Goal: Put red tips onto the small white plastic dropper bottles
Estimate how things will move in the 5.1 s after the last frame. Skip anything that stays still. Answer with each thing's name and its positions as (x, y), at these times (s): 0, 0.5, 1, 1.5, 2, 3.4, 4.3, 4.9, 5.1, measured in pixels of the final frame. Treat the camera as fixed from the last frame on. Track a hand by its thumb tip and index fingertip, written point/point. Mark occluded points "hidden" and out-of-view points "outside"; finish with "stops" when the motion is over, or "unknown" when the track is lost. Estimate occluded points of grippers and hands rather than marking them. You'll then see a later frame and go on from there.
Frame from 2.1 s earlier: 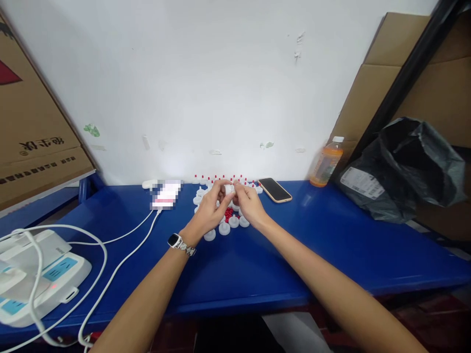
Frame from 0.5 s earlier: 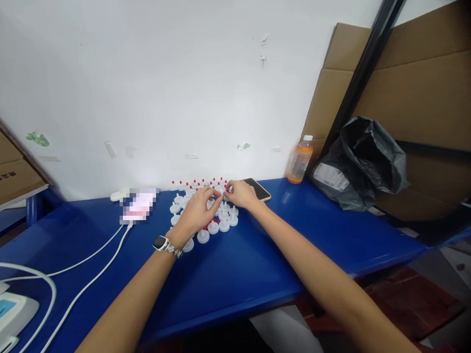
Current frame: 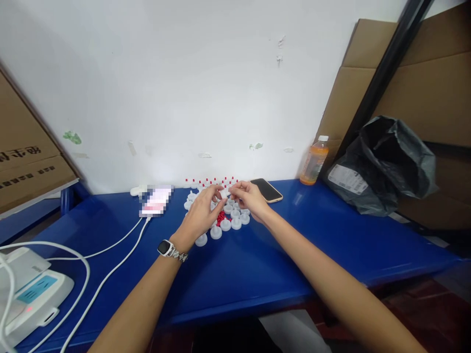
white plastic dropper cap: (224, 194) (222, 193) (220, 191) (221, 194) (221, 191) (239, 194) hidden hidden hidden
left hand: (226, 200)/(224, 188) (226, 201)/(226, 189) (223, 191)/(223, 197) (223, 202)/(226, 190) (217, 192)/(220, 188) (236, 192)/(234, 195) (228, 200)/(227, 183) (230, 195)/(233, 189) (225, 188)/(229, 195)
right hand: (228, 187)/(233, 192) (224, 186)/(233, 201) (226, 183)/(231, 204) (224, 182)/(232, 199) (233, 180)/(236, 201) (241, 192)/(246, 189) (223, 191)/(230, 194) (231, 182)/(231, 201) (231, 183)/(232, 202)

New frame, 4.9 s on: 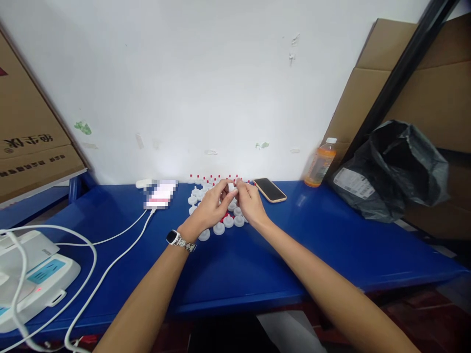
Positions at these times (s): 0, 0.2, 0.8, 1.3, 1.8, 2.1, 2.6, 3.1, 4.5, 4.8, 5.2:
white plastic dropper cap: (231, 187) (228, 185) (217, 188) (241, 187) (240, 192) hidden hidden hidden hidden hidden hidden
white plastic dropper cap: hidden hidden hidden hidden hidden hidden (238, 187) (226, 192) (225, 192) (238, 185) (234, 195)
left hand: (236, 192)/(238, 186) (232, 185)/(235, 192) (218, 193)/(219, 183) (238, 199)/(234, 183) (235, 193)/(232, 194) (233, 195)/(231, 196) (232, 195)/(232, 191) (231, 197)/(229, 188) (229, 197)/(227, 189) (229, 195)/(224, 184) (225, 194)/(223, 193)
right hand: (237, 179)/(236, 197) (237, 179)/(237, 199) (226, 197)/(229, 206) (246, 181)/(246, 184) (244, 190)/(243, 191) (243, 195)/(242, 195) (239, 187)/(240, 187) (233, 182)/(235, 194) (230, 186)/(228, 191) (240, 180)/(241, 181) (235, 188)/(235, 188)

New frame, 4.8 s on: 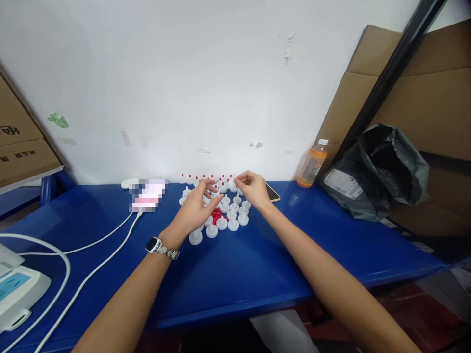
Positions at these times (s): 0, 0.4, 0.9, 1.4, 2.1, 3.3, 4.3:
white plastic dropper cap: (233, 185) (228, 196) hidden hidden hidden hidden hidden
white plastic dropper cap: hidden hidden (220, 183) (221, 191) (212, 197) (213, 192) hidden
left hand: (223, 196)/(218, 185) (218, 196)/(216, 194) (218, 196)/(214, 185) (226, 199)/(224, 184) (216, 182)/(208, 204) (219, 195)/(217, 189) (204, 191)/(203, 194)
right hand: (234, 180)/(236, 182) (228, 188)/(228, 188) (224, 179)/(226, 181) (225, 180)/(231, 199) (221, 182)/(226, 204) (218, 188)/(218, 191) (214, 186)/(216, 187)

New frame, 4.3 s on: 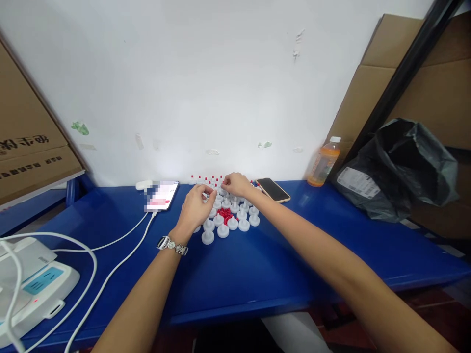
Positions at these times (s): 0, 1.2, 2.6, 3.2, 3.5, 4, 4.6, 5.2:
left hand: (215, 192)/(213, 195) (218, 180)/(217, 201) (215, 194)/(211, 196) (207, 193)/(206, 196) (220, 195)/(215, 184) (232, 198)/(229, 183) (220, 194)/(217, 190) (209, 192)/(206, 190)
right hand: (223, 187)/(225, 188) (235, 181)/(238, 199) (225, 187)/(224, 187) (215, 185)/(216, 186) (225, 181)/(227, 185) (232, 180)/(235, 197) (232, 197)/(232, 206) (220, 184)/(220, 184)

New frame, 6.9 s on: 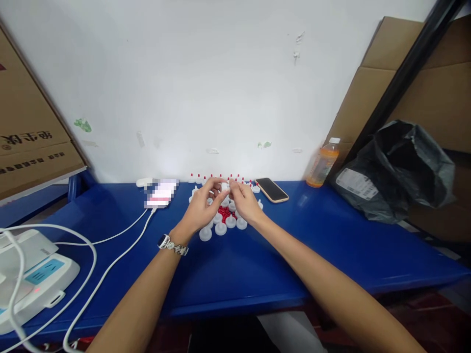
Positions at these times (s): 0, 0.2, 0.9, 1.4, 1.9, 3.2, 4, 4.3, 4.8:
white plastic dropper cap: (224, 187) (215, 186) (214, 190) (214, 192) hidden hidden hidden hidden hidden
white plastic dropper cap: hidden hidden hidden hidden (220, 182) (205, 187) (223, 188) hidden hidden
left hand: (228, 192)/(227, 185) (212, 180)/(215, 187) (218, 195)/(216, 188) (205, 196)/(205, 197) (212, 197)/(212, 198) (208, 184)/(209, 186) (218, 196)/(214, 195) (219, 196)/(216, 197) (223, 195)/(221, 182)
right hand: (229, 179)/(233, 197) (234, 178)/(236, 196) (218, 187)/(219, 189) (216, 186)/(215, 189) (222, 178)/(221, 180) (229, 188)/(235, 201) (225, 184)/(224, 184) (226, 179)/(227, 177) (225, 180)/(227, 184)

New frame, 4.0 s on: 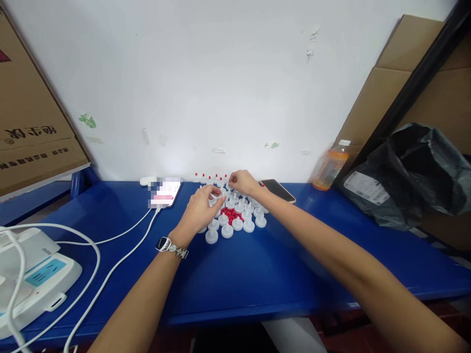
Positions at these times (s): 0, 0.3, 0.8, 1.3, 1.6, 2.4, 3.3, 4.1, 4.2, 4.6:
white plastic dropper cap: hidden (233, 181) (228, 187) (233, 189) (223, 192) (221, 182) hidden hidden hidden hidden
white plastic dropper cap: hidden hidden hidden hidden hidden hidden (220, 179) (229, 189) (225, 188) (229, 187)
left hand: (225, 197)/(222, 195) (227, 197)/(224, 198) (232, 196)/(229, 182) (231, 192)/(231, 186) (228, 194)/(223, 193) (217, 194)/(213, 194) (215, 194)/(213, 193) (233, 187)/(230, 196) (230, 182)/(223, 202) (233, 190)/(231, 192)
right hand: (231, 184)/(230, 185) (232, 179)/(232, 178) (233, 180)/(235, 185) (243, 179)/(246, 196) (237, 204)/(237, 210) (224, 177)/(224, 179) (222, 177)/(221, 178) (235, 181)/(240, 198) stops

